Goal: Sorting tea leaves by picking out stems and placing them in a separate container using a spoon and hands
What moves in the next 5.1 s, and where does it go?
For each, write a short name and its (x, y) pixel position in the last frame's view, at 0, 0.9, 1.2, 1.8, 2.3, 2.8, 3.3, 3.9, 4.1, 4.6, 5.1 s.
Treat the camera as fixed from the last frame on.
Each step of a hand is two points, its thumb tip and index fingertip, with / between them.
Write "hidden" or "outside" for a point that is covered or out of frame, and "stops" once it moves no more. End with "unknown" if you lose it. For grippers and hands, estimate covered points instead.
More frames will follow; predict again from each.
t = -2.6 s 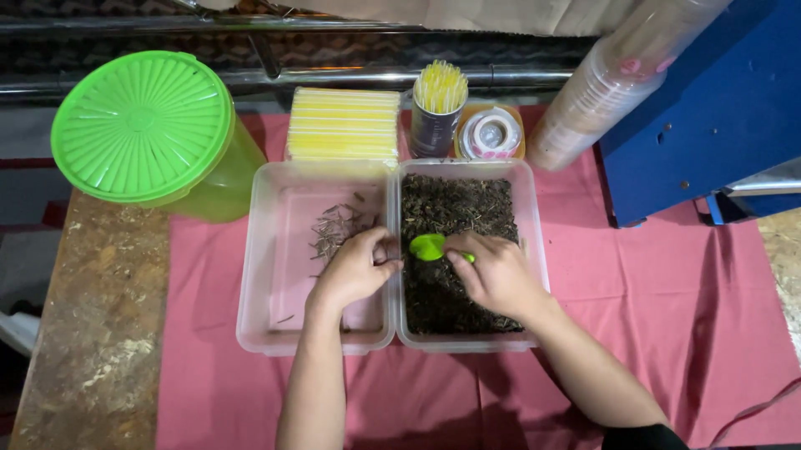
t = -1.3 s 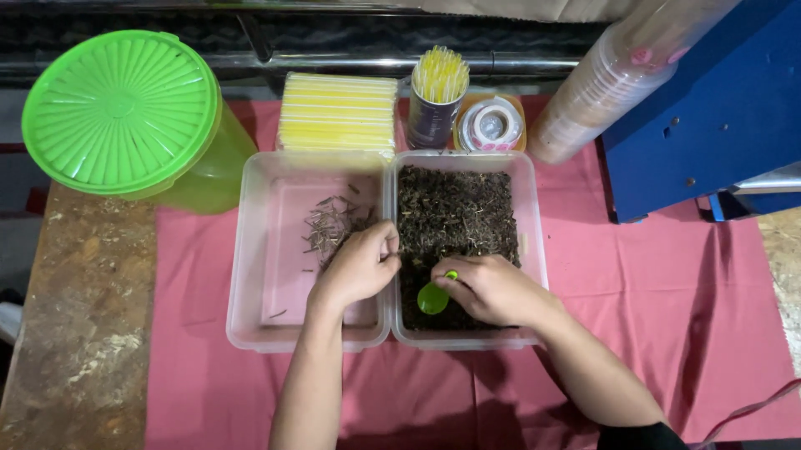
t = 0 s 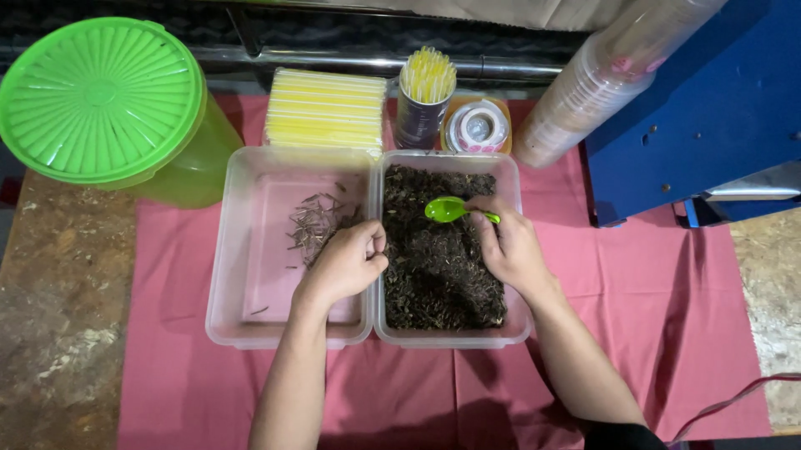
green plastic spoon: (456, 210) (449, 210) (447, 211) (446, 211) (447, 211) (447, 211) (463, 204) (478, 208) stops
right hand: (476, 213)/(464, 205) (469, 215)/(456, 207) (468, 216)/(457, 207) (467, 215)/(455, 207) (469, 213)/(456, 207) (470, 211)/(456, 206) (488, 206)/(475, 200) (503, 196)/(491, 197) (501, 196)/(491, 198) (503, 197)/(490, 198) (495, 197)/(482, 197)

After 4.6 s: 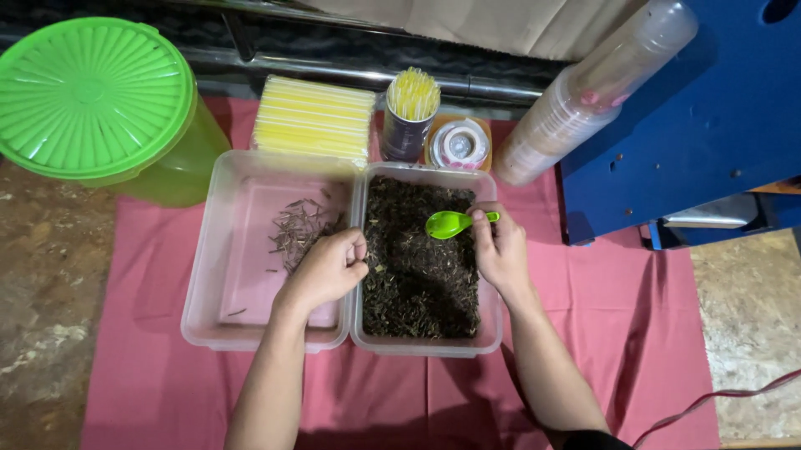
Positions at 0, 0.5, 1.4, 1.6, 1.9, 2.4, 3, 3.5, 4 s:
green plastic spoon: (457, 222) (453, 221) (442, 225) (434, 222) (428, 233) (430, 238) (415, 247) (435, 228) (443, 220)
left hand: (361, 268)/(360, 259) (361, 267)/(360, 259) (361, 269)/(363, 262) (362, 269)/(364, 262) (364, 268)/(366, 259) (363, 268)/(366, 261) (382, 256)/(376, 253) (373, 258)/(380, 253) (371, 261)/(375, 257)
right hand: (481, 212)/(469, 213) (474, 212)/(461, 211) (464, 227)/(453, 221) (456, 228)/(447, 221) (444, 235)/(436, 232) (455, 225)/(445, 229) (440, 239)/(428, 243) (460, 234)/(448, 228) (460, 229)/(451, 224)

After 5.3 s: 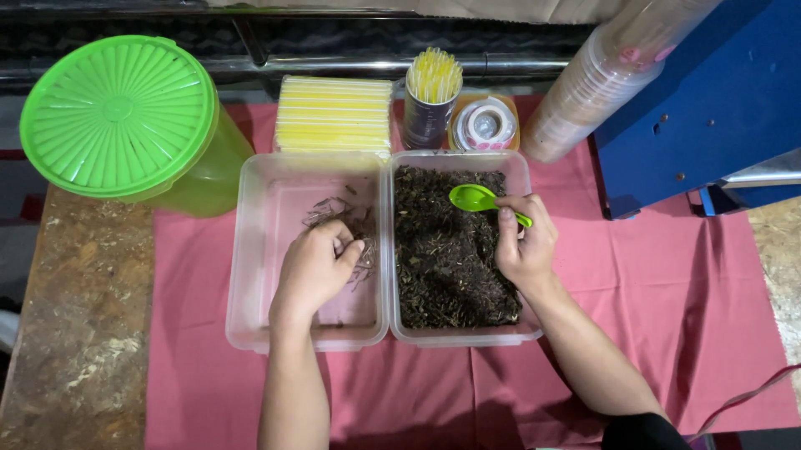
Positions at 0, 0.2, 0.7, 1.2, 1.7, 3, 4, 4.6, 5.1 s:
green plastic spoon: (482, 201) (482, 203) (474, 216) (474, 200) (478, 272) (480, 279) (484, 241) (511, 262) (484, 220)
left hand: (361, 249)/(354, 252) (375, 251)/(371, 250) (413, 258)/(408, 261) (394, 243)/(385, 249) (398, 244)/(386, 246) (402, 251)/(393, 254) stops
right hand: (507, 205)/(494, 201) (505, 206)/(494, 201) (491, 210)/(486, 209) (504, 203)/(489, 197) (489, 245)/(483, 260) (467, 253)/(483, 274) (490, 221)/(488, 222) (513, 238)/(516, 247) (501, 217)/(496, 212)

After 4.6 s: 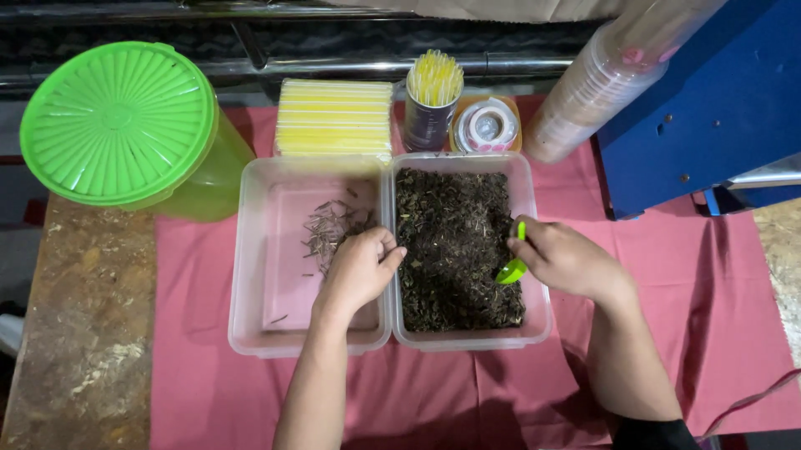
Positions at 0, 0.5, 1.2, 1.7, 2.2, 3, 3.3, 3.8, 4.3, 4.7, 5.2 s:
green plastic spoon: (514, 264) (487, 222) (493, 247) (496, 210) (487, 211) (449, 227) (478, 217) (462, 210) (491, 193) (472, 232) (494, 193)
right hand: (515, 240)/(519, 248) (504, 219)/(499, 214) (494, 229)/(490, 226) (510, 213)/(505, 206) (507, 210)/(501, 203) (468, 235)/(459, 227) (495, 216)/(491, 210) (479, 215)/(470, 207) (501, 199)/(495, 194) (484, 237)/(480, 239) (504, 200)/(496, 198)

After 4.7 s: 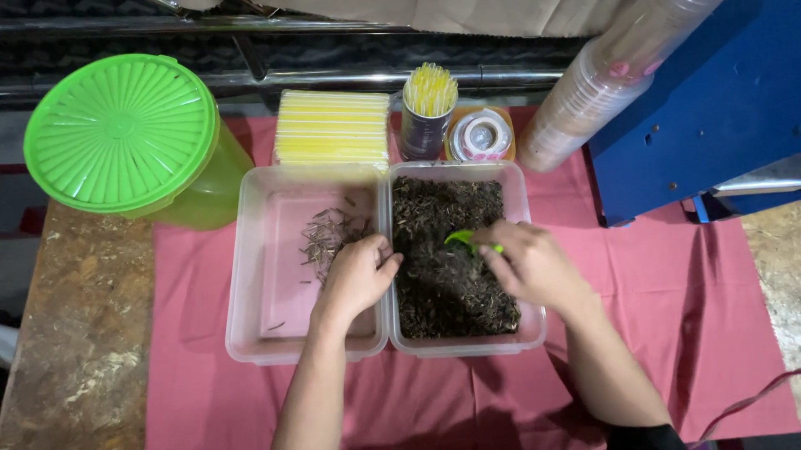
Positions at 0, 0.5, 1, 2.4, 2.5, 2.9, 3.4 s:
green plastic spoon: (468, 239) (490, 201) (460, 244) (470, 216) (465, 224) (472, 242) (498, 215)
right hand: (480, 243)/(476, 245) (499, 207)/(491, 205) (470, 250)/(463, 248) (482, 216)/(473, 214) (476, 222)/(467, 220) (486, 234)/(475, 231) (510, 220)/(502, 213)

